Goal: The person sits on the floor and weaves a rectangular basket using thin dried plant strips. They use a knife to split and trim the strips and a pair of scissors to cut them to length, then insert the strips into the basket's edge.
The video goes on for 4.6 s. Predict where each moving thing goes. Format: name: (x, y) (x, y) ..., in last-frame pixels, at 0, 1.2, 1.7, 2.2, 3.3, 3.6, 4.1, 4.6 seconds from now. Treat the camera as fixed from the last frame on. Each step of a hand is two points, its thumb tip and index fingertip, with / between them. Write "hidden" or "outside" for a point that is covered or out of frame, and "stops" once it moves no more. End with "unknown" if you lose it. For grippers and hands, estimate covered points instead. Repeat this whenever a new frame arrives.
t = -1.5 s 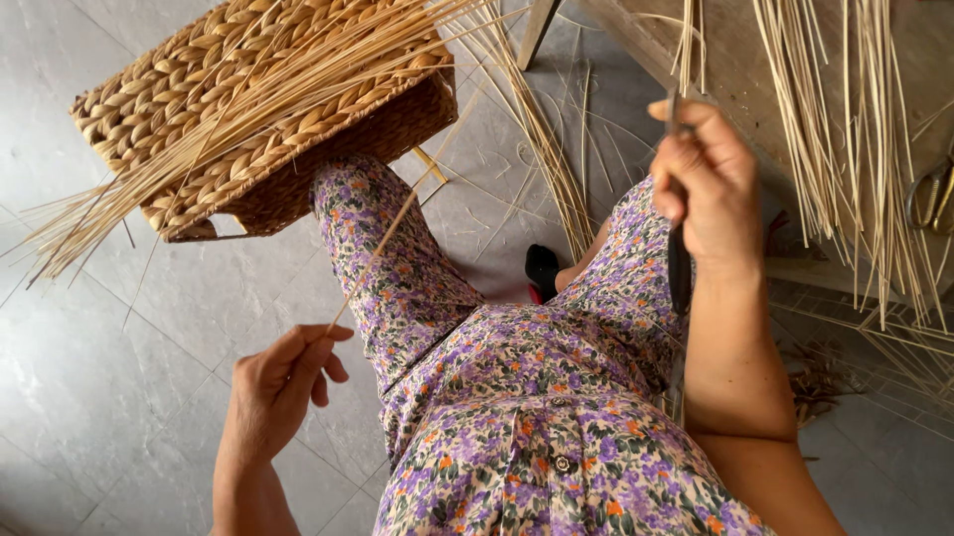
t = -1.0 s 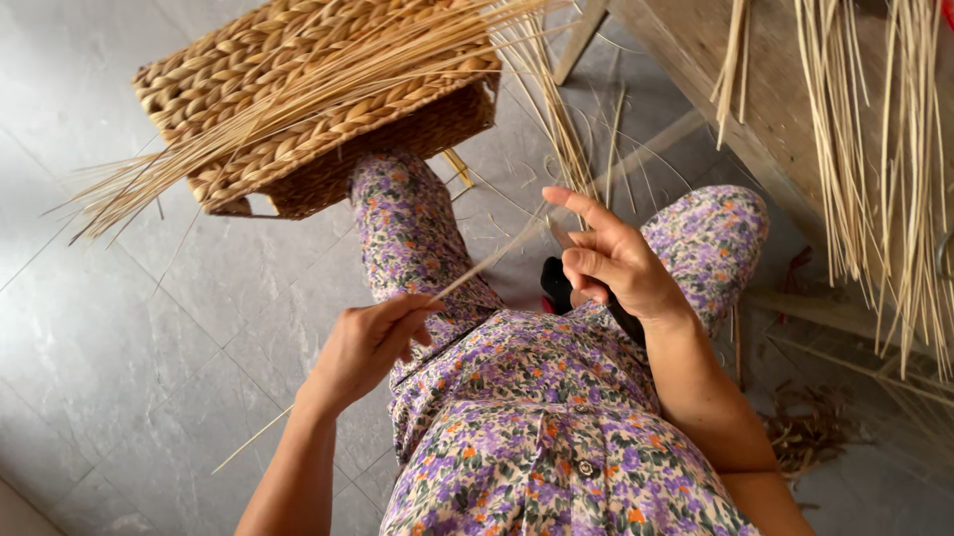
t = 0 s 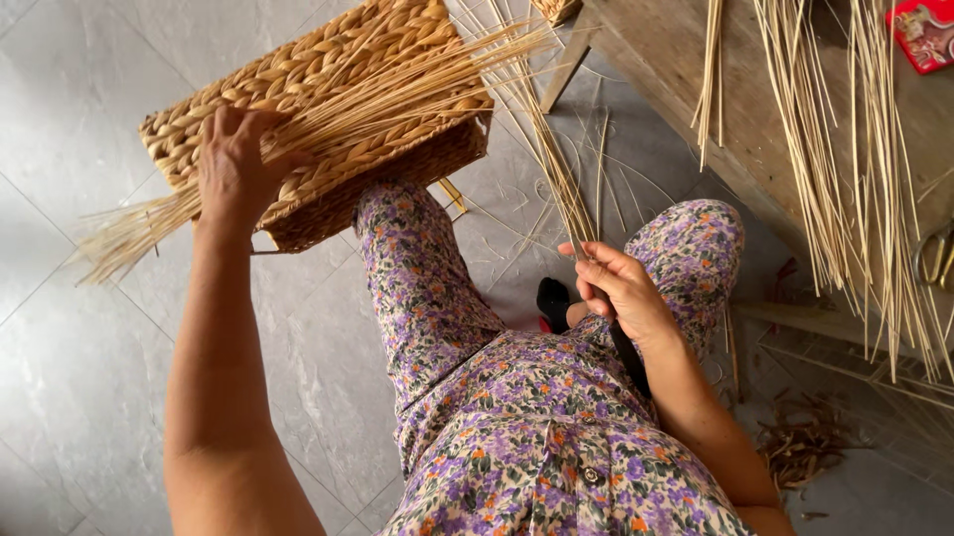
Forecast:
knife with red and black handle: (611, 320) (599, 313) (600, 318) (593, 311) (683, 125) (708, 73) (715, 89) (763, 144)
large bundle of thin golden strips: (306, 131) (316, 133) (268, 115) (324, 127) (379, 79) stops
small bunch of pale strips: (711, 71) (711, 71) (711, 71) (711, 71) (733, 36) (734, 23) (734, 55) (789, 84)
left hand: (315, 161)/(276, 113) (341, 156)/(299, 135) (294, 103)/(272, 107) (315, 131)/(288, 140) (286, 167)/(271, 151) (348, 232)/(343, 229) (378, 249)/(377, 242) (397, 244)/(398, 238)
right hand: (583, 262)/(565, 252) (573, 267)/(555, 257) (577, 267)/(561, 259) (569, 267)/(554, 259) (685, 61)/(771, 50) (696, 85)/(704, 88) (698, 99)/(707, 98) (740, 112)/(735, 121)

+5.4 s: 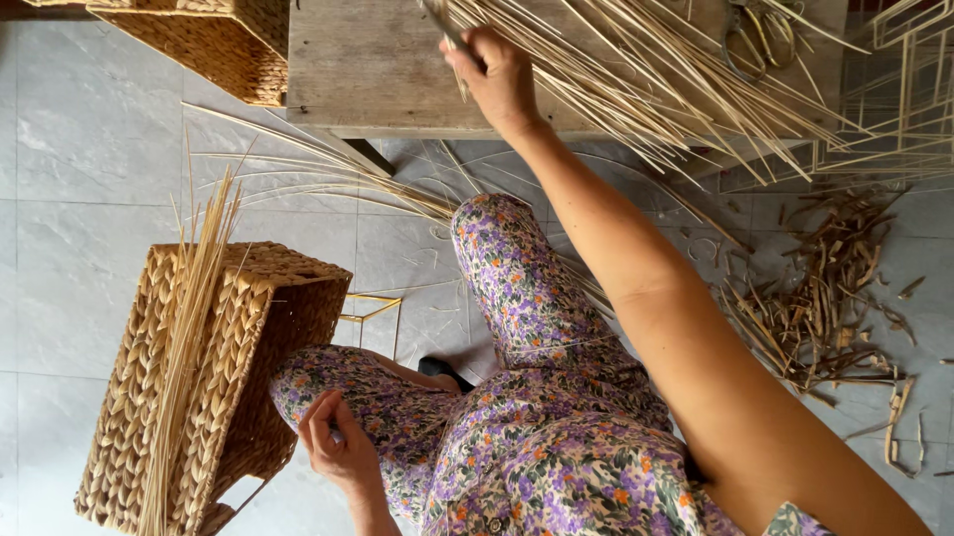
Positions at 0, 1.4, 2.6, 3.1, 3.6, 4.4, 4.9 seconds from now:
knife with red and black handle: (455, 37) (779, 21) hidden hidden (888, 34) (509, 212) (548, 177)
small bunch of pale strips: (444, 30) (432, 162) (442, 176) (444, 177) (453, 157) (428, 162) (372, 207)
single pale plant strip: (820, 30) (820, 30) (820, 30) (770, 17) (711, 1) (467, 113) (431, 207)
left hand: (337, 401)/(335, 395) (478, 269)/(497, 269) (471, 274)/(488, 265) (472, 272)/(489, 264) (475, 258)/(492, 255) (462, 269)/(477, 266) (403, 334)/(425, 332)
right hand: (430, 32)/(433, 36) (753, 29)/(769, 30) unknown

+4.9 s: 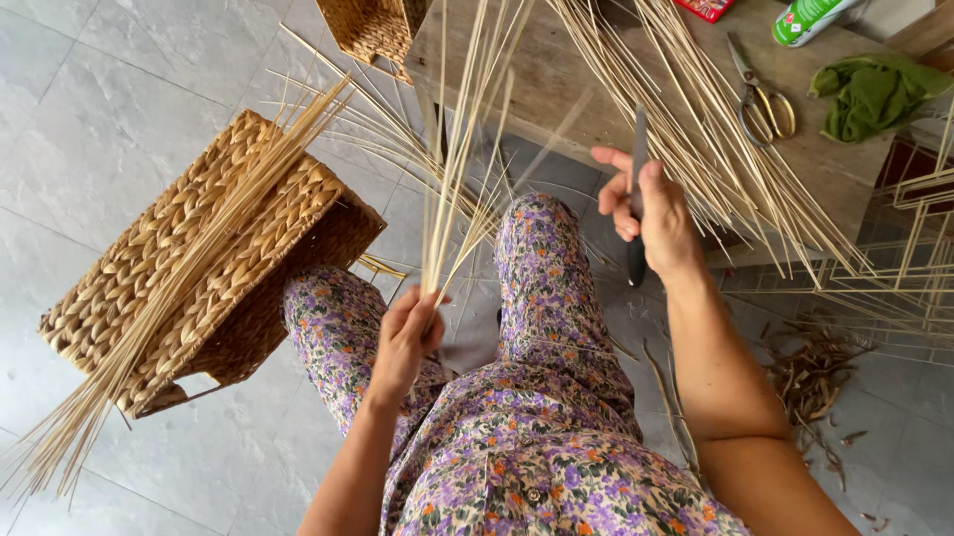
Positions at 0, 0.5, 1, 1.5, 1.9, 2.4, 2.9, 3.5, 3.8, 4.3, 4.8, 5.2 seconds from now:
knife with red and black handle: (638, 194) (588, 152) (563, 74) (564, 108) stops
metal scissors: (759, 97) (759, 97) (759, 97) (755, 95) (745, 93) (819, 71) (586, 215) (585, 209) (570, 202) (581, 220) (505, 291) (479, 301)
small bunch of pale strips: (452, 171) (369, 252) (371, 289) (388, 276) (415, 260) (390, 251) (422, 262) (418, 269) (429, 276) (361, 281) (413, 256) (529, 255)
left hand: (428, 295)/(447, 302) (358, 380)/(377, 384) (359, 410)/(379, 409) (365, 393)/(384, 398) (378, 386)/(395, 396) (359, 387)/(375, 390) (356, 392)/(370, 392) (354, 402)/(370, 398) (357, 402)/(373, 400) (341, 401)/(359, 401) (386, 378)/(404, 382) (468, 383)/(461, 383)
right hand: (652, 161)/(600, 154) (578, 150)/(573, 128) (554, 72)/(562, 30) (770, 108)/(784, 74) (744, 113)/(764, 84) (804, 67)/(821, 57) (602, 265)/(580, 205) (595, 249)/(574, 206) (583, 220)/(561, 198) (581, 235)/(565, 219) (511, 325)/(500, 300) (471, 341)/(463, 301)

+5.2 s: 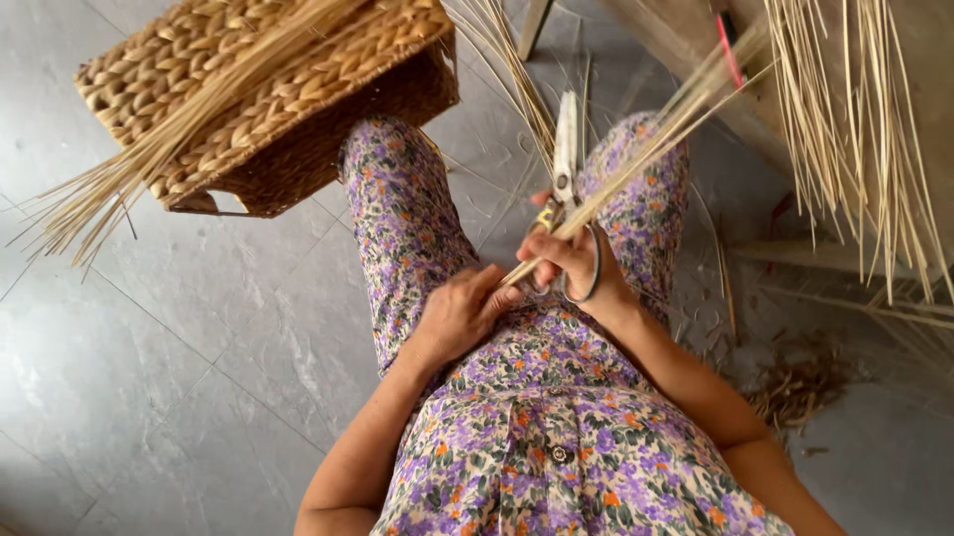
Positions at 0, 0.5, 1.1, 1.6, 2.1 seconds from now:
metal scissors: (565, 201) (489, 264) (410, 259) (454, 250) (570, 206)
small bunch of pale strips: (626, 171) (464, 142) (260, 215) (314, 95) (116, 243)
left hand: (512, 288)/(502, 287) (473, 268)/(472, 244) (383, 262)/(395, 259) (422, 252)/(427, 242) (247, 266)/(269, 251)
right hand: (535, 244)/(531, 202) (488, 295)/(497, 234) (454, 304)/(444, 237) (472, 283)/(458, 233) (550, 211)/(552, 173)

